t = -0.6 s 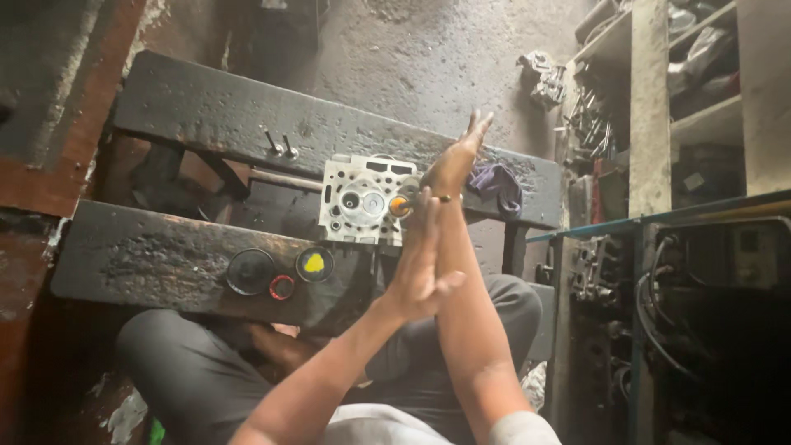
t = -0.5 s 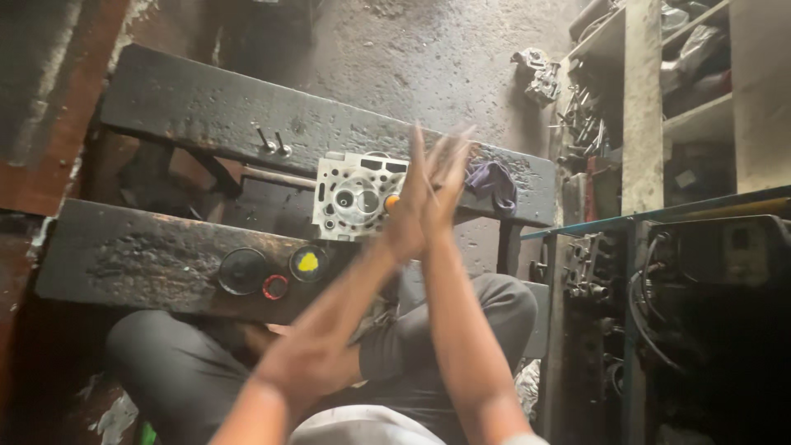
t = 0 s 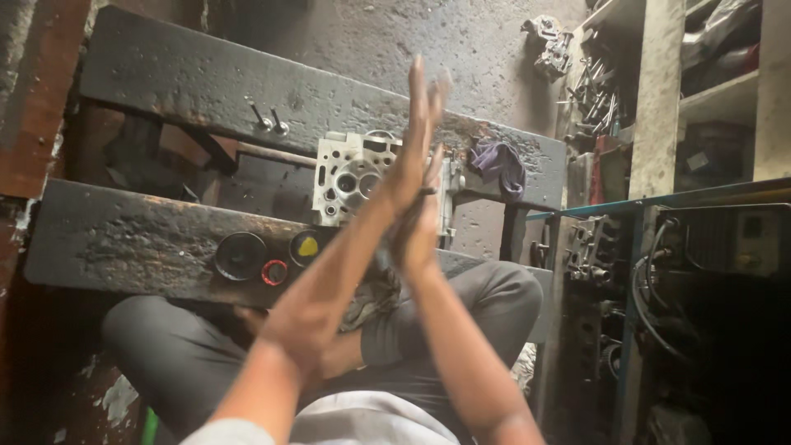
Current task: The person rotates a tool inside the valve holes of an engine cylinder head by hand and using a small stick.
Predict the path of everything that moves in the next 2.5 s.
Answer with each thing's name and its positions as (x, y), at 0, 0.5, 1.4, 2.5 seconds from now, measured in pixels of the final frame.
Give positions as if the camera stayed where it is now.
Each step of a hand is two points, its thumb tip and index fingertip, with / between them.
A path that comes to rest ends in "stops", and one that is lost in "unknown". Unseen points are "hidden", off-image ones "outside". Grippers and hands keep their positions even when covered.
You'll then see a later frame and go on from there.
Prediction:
valve lapping stick with orange suction cup: (418, 192) (416, 187) (314, 247) (285, 264)
left hand: (429, 139)/(417, 90) (414, 312)/(389, 253) (248, 346)/(239, 322) (292, 307)/(279, 303)
right hand: (455, 156)/(451, 126) (459, 141)/(443, 123) (310, 314)/(299, 305) (438, 330)/(437, 320)

